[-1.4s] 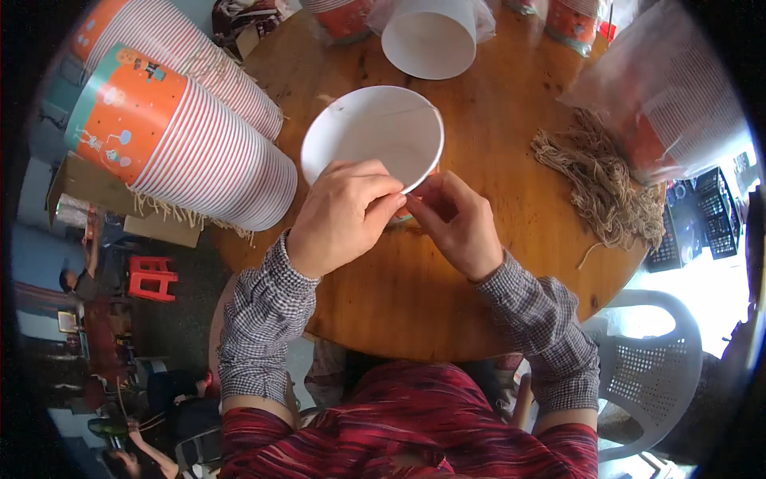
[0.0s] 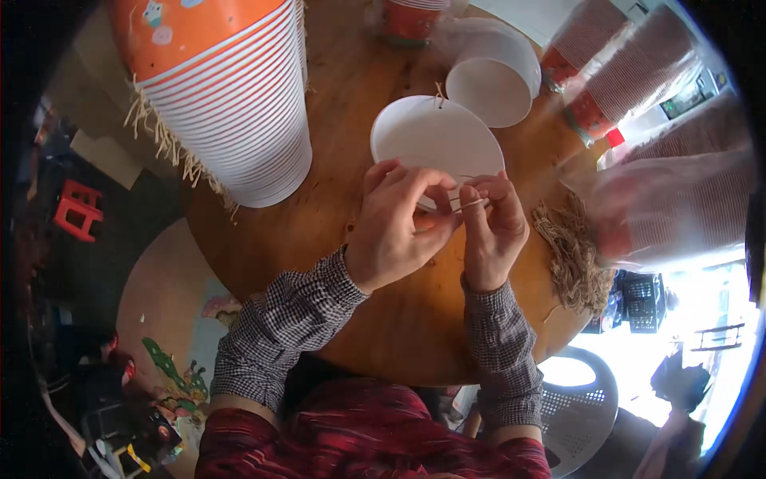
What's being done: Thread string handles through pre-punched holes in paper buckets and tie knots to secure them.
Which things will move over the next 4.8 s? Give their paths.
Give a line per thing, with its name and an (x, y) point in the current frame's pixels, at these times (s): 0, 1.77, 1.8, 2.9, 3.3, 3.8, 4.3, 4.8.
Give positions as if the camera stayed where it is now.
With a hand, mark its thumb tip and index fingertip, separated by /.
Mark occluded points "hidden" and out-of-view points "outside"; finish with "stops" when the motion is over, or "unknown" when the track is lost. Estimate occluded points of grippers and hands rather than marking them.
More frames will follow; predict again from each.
orange Halloween paper bucket: (437, 153) (454, 168) (453, 168) (466, 172) (465, 173) (453, 166) (453, 177) (448, 173)
tan twine string: (467, 201) (468, 179) (471, 179) (485, 184) (492, 185) (480, 185) (477, 180) (468, 181)
left hand: (451, 209)/(450, 181) (445, 196)/(439, 198) (447, 197)/(442, 202) (451, 205)/(454, 207) (452, 206)/(452, 205) (443, 200)/(448, 190) (448, 216)/(451, 209) (438, 202)/(450, 208)
right hand: (465, 191)/(473, 196) (499, 207)/(501, 200) (500, 209)/(502, 202) (465, 215)/(462, 201) (470, 223)/(475, 215) (462, 219)/(467, 214) (469, 211)/(472, 204) (457, 215)/(468, 204)

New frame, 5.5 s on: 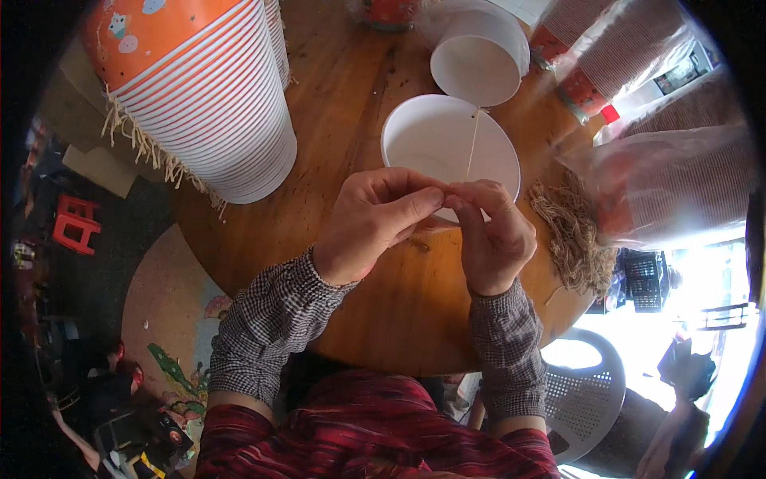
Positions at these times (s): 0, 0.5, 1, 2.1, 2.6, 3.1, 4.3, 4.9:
orange Halloween paper bucket: (450, 158) (451, 157) (474, 169) (456, 212) (448, 242) (462, 246) (417, 180) (440, 134)
tan twine string: (469, 165) (482, 162) (482, 238) (459, 227) (470, 239) (491, 245) (424, 277) (415, 145)
left hand: (431, 190)/(447, 192) (445, 206)/(444, 200) (447, 224)/(448, 216) (466, 227)/(468, 217) (456, 239)/(456, 230) (408, 272)/(399, 267) (392, 265)/(387, 262) (375, 197)/(368, 193)
right hand: (451, 200)/(456, 188) (482, 180)/(486, 178) (543, 169)/(530, 167) (496, 225)/(496, 216) (485, 246)/(503, 237) (556, 228)/(574, 234) (455, 297)/(443, 270) (467, 217)/(474, 203)

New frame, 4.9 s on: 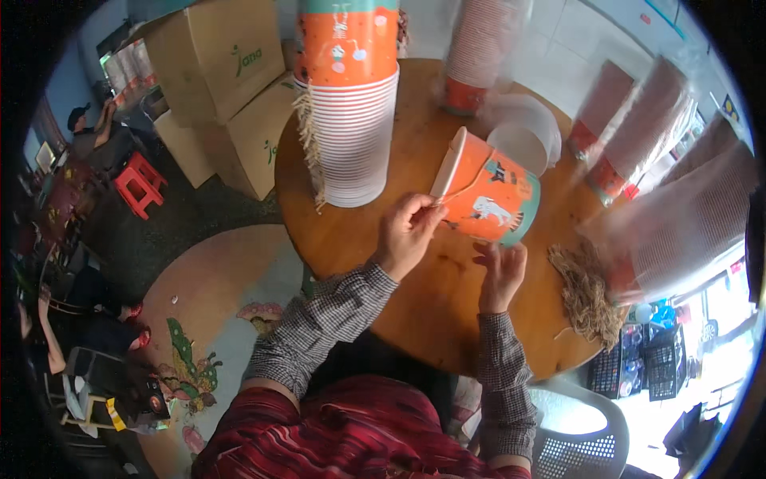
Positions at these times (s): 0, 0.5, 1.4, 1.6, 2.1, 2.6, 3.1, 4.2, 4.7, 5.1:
orange Halloween paper bucket: (486, 189) (487, 4) (345, 25) (343, 34) stops
orange Halloween paper bucket: (518, 146) (518, 146) (518, 146) (518, 146) (518, 146) (518, 146) (525, 155) (450, 212) (432, 226) (453, 217)
tan twine string: (469, 182) (461, 2) (309, 74) hidden hidden hidden hidden hidden hidden hidden
left hand: (441, 209)/(437, 207) (452, 239)/(456, 232) (482, 254)/(478, 252) (481, 255)/(477, 254) (473, 249)/(473, 245) (477, 191)/(476, 182) (499, 148)/(489, 145) (437, 142)/(463, 169) (415, 143)/(443, 163) (391, 226)/(379, 178)
right hand: (497, 243)/(503, 236) (530, 46)/(529, 47) outside outside (429, 50)/(431, 34) (530, 200)/(538, 196) (542, 178)/(547, 186) (565, 241)/(567, 239) (564, 261)/(567, 255) (563, 258)/(566, 256)

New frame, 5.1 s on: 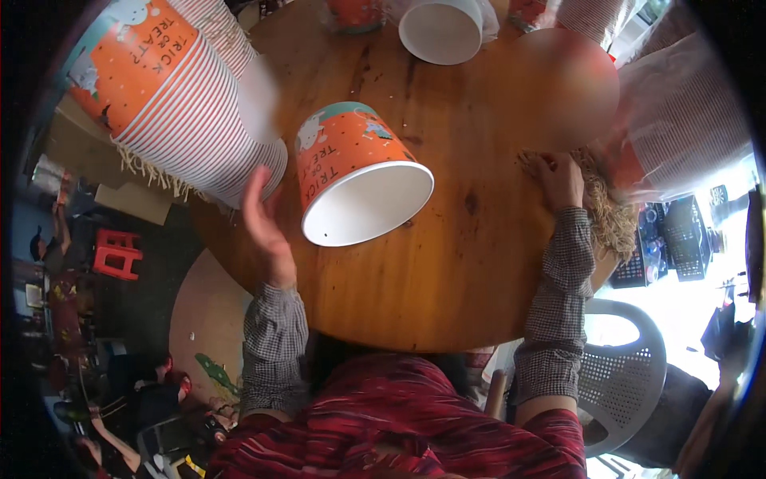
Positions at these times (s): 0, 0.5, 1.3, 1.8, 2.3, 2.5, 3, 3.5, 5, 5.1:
orange Halloween paper bucket: (359, 175) (391, 131) (389, 128) (443, 118) stops
tan twine string: hidden hidden (536, 161) (468, 193) (469, 197) (483, 189) (524, 200) (501, 181) stops
left hand: (274, 233)/(253, 171) (354, 160)/(345, 154) (359, 159)/(352, 156) (417, 184)/(429, 186) (455, 190)/(457, 214) (427, 176)/(427, 196) (413, 166)/(412, 185) (415, 173)/(407, 175) (414, 166)/(411, 190) (412, 166)/(408, 180)
right hand: (543, 160)/(547, 156) (535, 160)/(538, 158) (546, 155)/(539, 149) (476, 183)/(473, 185) (480, 185)/(472, 188) (527, 171)/(525, 177) (466, 156)/(454, 154) (426, 180)/(430, 179) stops

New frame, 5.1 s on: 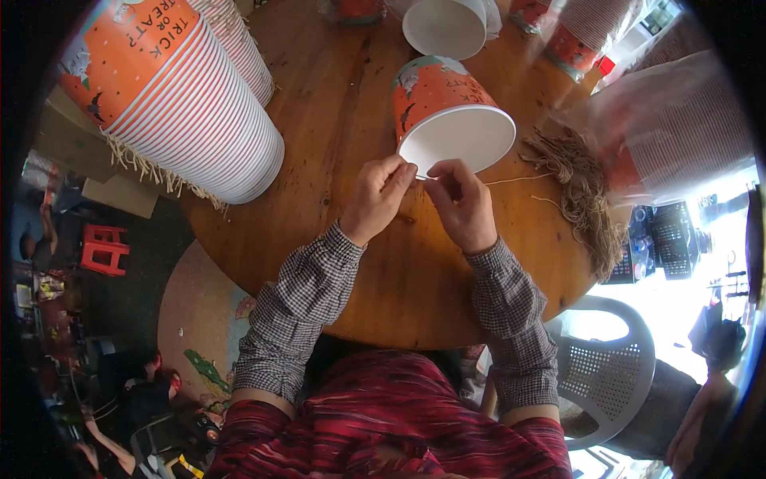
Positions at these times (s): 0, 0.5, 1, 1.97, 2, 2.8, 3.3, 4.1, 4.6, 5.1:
orange Halloween paper bucket: (450, 117) (450, 117) (372, 107) (384, 114) (384, 115) (381, 117) (359, 123) (391, 117) (391, 118) (384, 119)
tan twine string: (505, 181) (515, 181) (499, 186) (485, 174) (484, 174) (477, 168) (473, 173) (479, 186) stops
left hand: (417, 164)/(412, 178) (442, 202)/(444, 180) (412, 158)/(400, 127) (363, 143)/(363, 127) (361, 142)/(362, 126) (358, 140)/(369, 132) (373, 141)/(376, 137) (376, 138)/(376, 147) (382, 142)/(380, 146) (403, 164)/(398, 160)
right hand: (432, 183)/(436, 178) (545, 147)/(543, 147) (443, 152)/(436, 156) (435, 165)/(436, 159) (432, 166)/(433, 161) (394, 194)/(392, 177) (388, 199)/(386, 179) (412, 171)/(414, 166) (409, 172)/(412, 167) (406, 169)/(412, 163)

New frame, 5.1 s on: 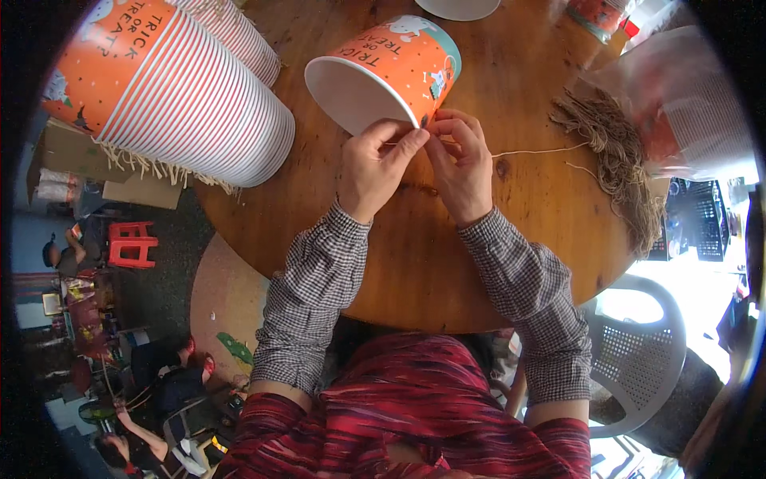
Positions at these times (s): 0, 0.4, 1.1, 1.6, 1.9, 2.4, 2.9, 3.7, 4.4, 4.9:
orange Halloween paper bucket: (385, 77) (373, 83) (362, 105) (384, 76) (379, 83) (393, 84) (443, 89) (439, 95) (421, 107) (424, 105)
tan twine string: (507, 152) (508, 154) (506, 125) (520, 150) (540, 146) (454, 85) (469, 93) (441, 112) (427, 132) (428, 137)
left hand: (421, 130)/(416, 126) (415, 133)/(416, 130) (432, 154)/(435, 151) (427, 145)/(439, 124) (402, 103)/(411, 89) (414, 95)/(414, 95) (469, 133)/(473, 135) (435, 110)/(441, 117) (406, 131)/(410, 134) (415, 129)/(426, 129)
right hand: (426, 136)/(432, 128) (429, 137)/(433, 130) (445, 137)/(443, 121) (456, 123)/(451, 124) (445, 118)/(449, 104) (482, 66)/(483, 50) (470, 53)/(471, 39) (459, 95)/(458, 88) (473, 128)/(474, 119) (436, 127)/(430, 116)

